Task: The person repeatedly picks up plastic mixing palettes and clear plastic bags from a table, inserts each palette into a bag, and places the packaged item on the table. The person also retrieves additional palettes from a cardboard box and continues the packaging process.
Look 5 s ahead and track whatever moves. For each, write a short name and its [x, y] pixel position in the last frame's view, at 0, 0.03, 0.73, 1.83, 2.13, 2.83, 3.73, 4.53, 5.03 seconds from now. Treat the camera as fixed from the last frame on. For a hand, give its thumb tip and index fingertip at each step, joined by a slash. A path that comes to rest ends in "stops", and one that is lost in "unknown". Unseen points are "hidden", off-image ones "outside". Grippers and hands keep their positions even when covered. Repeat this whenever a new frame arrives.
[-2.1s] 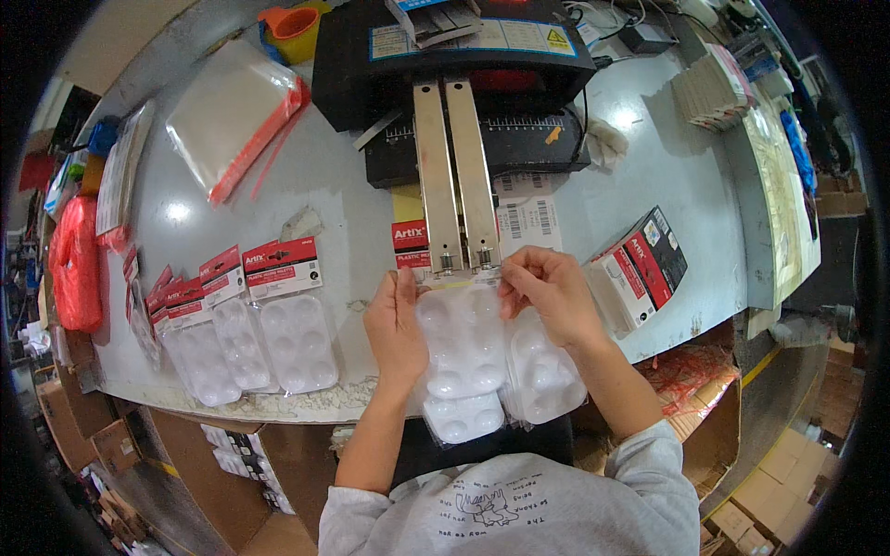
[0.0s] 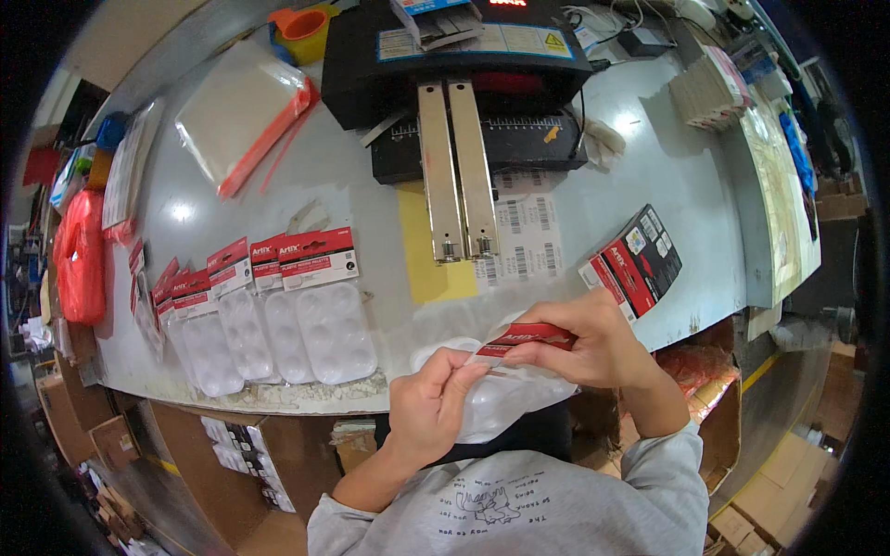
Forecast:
bagged white mixing palette: [489, 399] [490, 400] [466, 391] [335, 330] stops
red Artix header card: [526, 341] [528, 342] [464, 303] [322, 255] stops
bagged white mixing palette: hidden hidden hidden [460, 386] [460, 386] [491, 390] [489, 395] [457, 379] [462, 385]
red Artix header card: [633, 267] [633, 267] [633, 267] [633, 267] [633, 267] [628, 264] [522, 326] [451, 290] [454, 296]
left hand: [478, 365]/[473, 362] [478, 365]/[473, 364] [411, 327]/[422, 338] [418, 359]/[391, 356] [418, 354]/[397, 355] [463, 339]/[474, 325] [468, 356]/[465, 351] [407, 319]/[422, 321] [414, 332]/[426, 335]
right hand: [515, 362]/[517, 334] [514, 363]/[518, 335] [515, 329]/[516, 344] [601, 144]/[604, 127] [673, 201]/[672, 184] [592, 276]/[645, 232] [519, 332]/[539, 315] [508, 308]/[498, 320] [513, 318]/[506, 324]

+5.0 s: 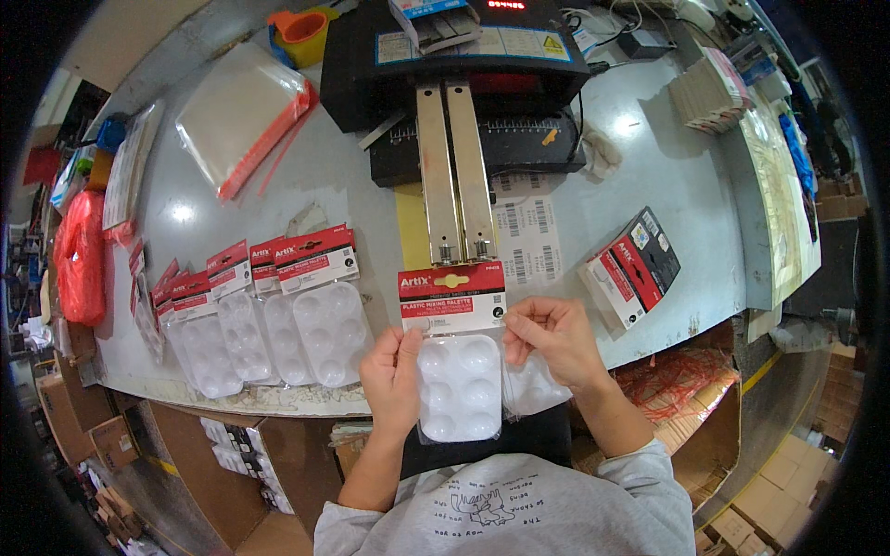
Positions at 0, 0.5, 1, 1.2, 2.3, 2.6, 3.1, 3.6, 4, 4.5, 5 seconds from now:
bagged white mixing palette: [460, 388] [463, 381] [461, 372] [460, 349] [338, 325] [338, 325] [338, 325] [338, 325] [338, 325] [338, 325] hidden
red Artix header card: [452, 299] [454, 294] [453, 285] [447, 265] [281, 271] [281, 271] [281, 271] [281, 271] [281, 271] [281, 271] hidden
bagged white mixing palette: hidden hidden hidden [461, 412] [461, 412] [497, 410] [484, 403] [466, 393] [466, 390] [458, 333] [337, 337]
red Artix header card: [633, 271] [633, 271] [633, 271] [633, 271] [628, 266] [531, 319] [504, 335] [467, 309] [461, 300] [442, 244] [289, 277]
left hand: [413, 335]/[424, 338] [409, 321]/[423, 320] [406, 316]/[420, 309] [410, 294]/[417, 306] [502, 325]/[488, 326] [474, 365]/[471, 351] [471, 362]/[469, 359] [416, 341]/[424, 342] [409, 327]/[417, 342] [404, 273]/[412, 289] [495, 322]/[480, 312]
right hand: [511, 321]/[504, 327] [511, 309]/[506, 319] [514, 304]/[510, 302] [505, 286]/[504, 284] [616, 271]/[647, 241] [516, 340]/[528, 290] [501, 339]/[507, 317] [523, 323]/[520, 313] [512, 327]/[512, 340] [501, 265]/[494, 269] [609, 272]/[647, 228]

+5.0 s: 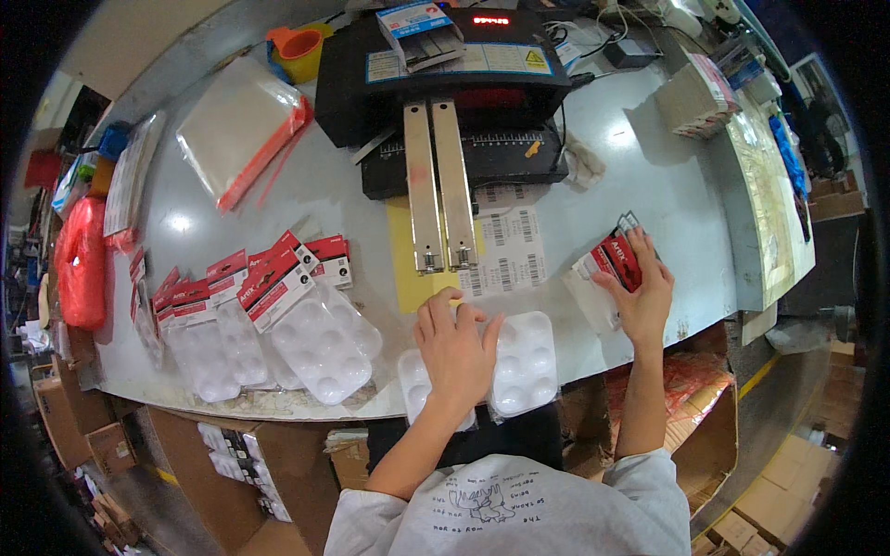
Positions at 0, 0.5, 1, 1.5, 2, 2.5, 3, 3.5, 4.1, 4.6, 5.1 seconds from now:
bagged white mixing palette: [428, 389] [472, 397] [475, 400] [460, 390] [450, 405] [445, 371] [446, 342] [298, 347] stops
red Artix header card: [609, 271] [501, 320] [493, 333] [453, 307] [445, 322] [434, 286] [430, 253] [306, 279] stops
bagged white mixing palette: hidden hidden hidden hidden hidden hidden [425, 394] [425, 394] [425, 394] [439, 406] [453, 403]
red Artix header card: hidden [615, 272] [615, 272] [615, 272] [615, 272] [615, 272] [615, 272] [605, 268] [610, 269] [566, 322] [475, 349]
left hand: [483, 329]/[468, 319] [465, 360]/[468, 355] [459, 360]/[463, 362] [401, 338]/[417, 338] [393, 343]/[406, 351] [392, 315]/[411, 321] [389, 276]/[401, 294] [315, 315]/[268, 283] [320, 343]/[289, 311] [425, 368]/[433, 364] [449, 368]/[449, 367]
right hand: [595, 279]/[632, 234] [491, 341]/[507, 315] [484, 355]/[500, 327] [509, 339]/[505, 351] [501, 348]/[498, 356] [497, 309]/[488, 319] [492, 276]/[482, 288] [599, 271]/[636, 235] [595, 283]/[646, 229] [538, 347]/[557, 284] [471, 361]/[476, 339]

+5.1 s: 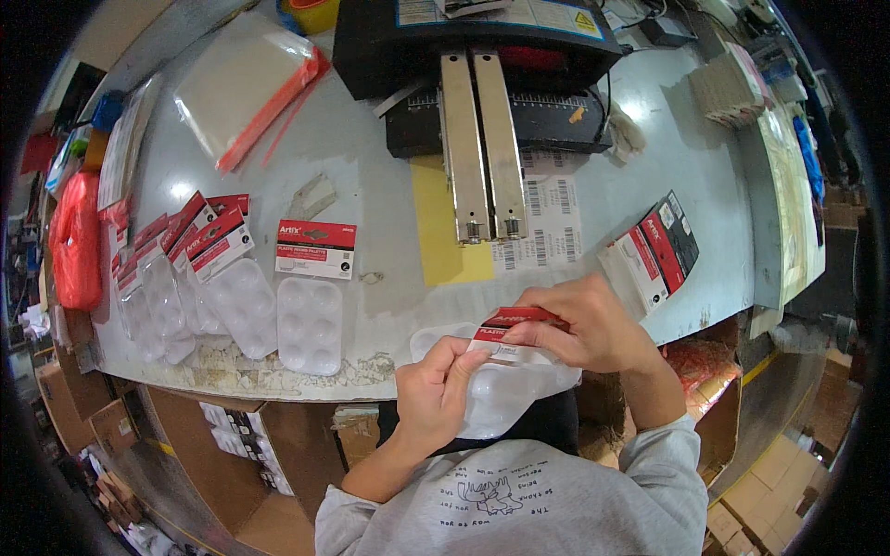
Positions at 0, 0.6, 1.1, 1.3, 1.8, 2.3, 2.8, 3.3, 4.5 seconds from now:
bagged white mixing palette: [494, 395] [490, 390] [486, 314] [417, 338] [300, 350] stops
red Artix header card: [515, 332] [482, 302] [467, 218] [389, 239] [284, 266] stops
bagged white mixing palette: hidden hidden [462, 385] [462, 385] [462, 385] [489, 401] [498, 396] [481, 378] [373, 296]
red Artix header card: [649, 256] [649, 256] [649, 256] [649, 256] [644, 247] [654, 259] [530, 328] [480, 294] [315, 231]
left hand: [479, 350]/[478, 348] [421, 328]/[433, 341] [422, 247]/[429, 274] [349, 267]/[353, 271] [405, 328]/[396, 327] [460, 337]/[468, 322] [474, 346]/[475, 343] [417, 325]/[428, 321] [500, 318]/[482, 307]
right hand: [508, 345]/[513, 320] [535, 333]/[529, 339] [524, 248]/[521, 262] [608, 242]/[621, 238] [623, 259]/[678, 203] [632, 256]/[653, 221] [513, 346]/[520, 318] [536, 324]/[529, 331] [625, 255]/[680, 210]

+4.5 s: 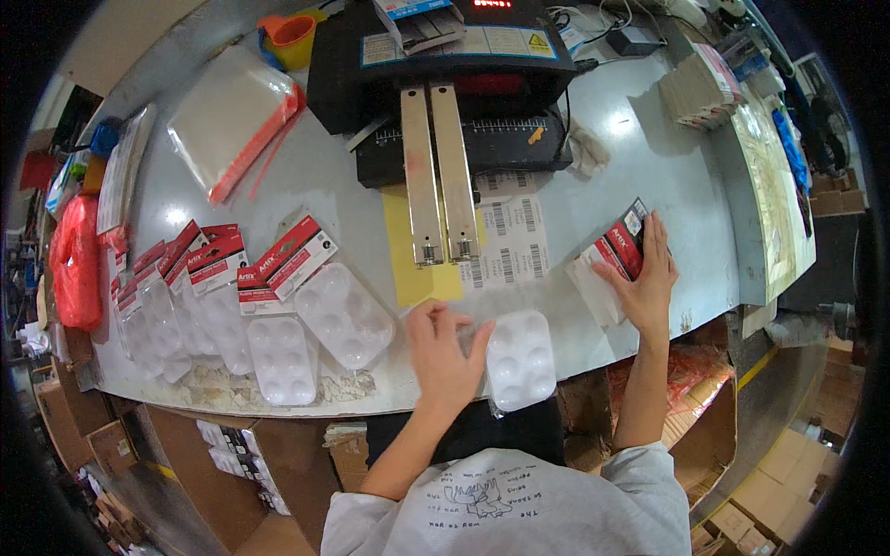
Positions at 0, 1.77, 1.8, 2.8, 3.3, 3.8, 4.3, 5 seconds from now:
bagged white mixing palette: [520, 359] [446, 397] [446, 397] [317, 351] stops
red Artix header card: [613, 260] [444, 318] [444, 318] [275, 289] stops
bagged white mixing palette: hidden [519, 367] [519, 367] [519, 367] [483, 374] [466, 397] [454, 386] [444, 334]
red Artix header card: hidden [619, 264] [619, 264] [619, 264] [618, 271] [490, 336] [456, 312] [428, 246]
left hand: [475, 334]/[457, 324] [395, 349]/[406, 356] [395, 348]/[406, 356] [302, 295]/[284, 286] [461, 332]/[461, 333] [452, 359]/[453, 359] [403, 338]/[416, 339] [389, 273]/[401, 289]
right hand: [597, 266]/[650, 217] [505, 351]/[499, 361] [505, 350]/[499, 361] [604, 257]/[660, 210] [600, 280]/[618, 239] [486, 360]/[497, 332] [507, 338]/[505, 351] [487, 269]/[480, 279]

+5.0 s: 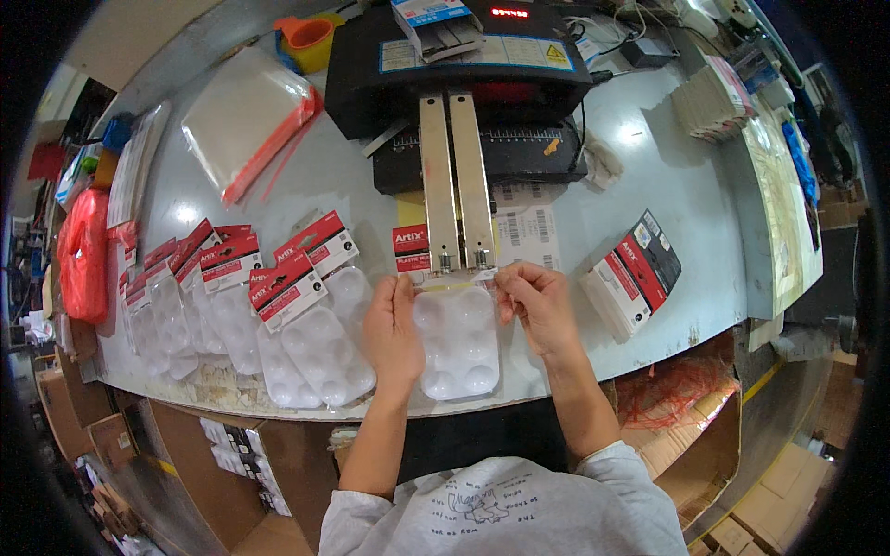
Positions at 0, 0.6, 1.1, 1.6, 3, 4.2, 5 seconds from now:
bagged white mixing palette: [456, 342] [460, 340] [325, 356] hidden hidden hidden hidden
red Artix header card: [442, 254] [446, 252] [290, 287] hidden hidden hidden hidden
left hand: [403, 280]/[414, 297] [406, 277]/[413, 295] [319, 330]/[277, 299] [295, 325]/[288, 295] [560, 521]/[568, 515] [563, 512]/[570, 510] [562, 525]/[559, 521]
right hand: [500, 278]/[493, 288] [501, 273]/[493, 281] [602, 286]/[658, 235] [711, 477]/[713, 482] [481, 478]/[499, 485] [489, 494]/[495, 500] [492, 475]/[492, 482]

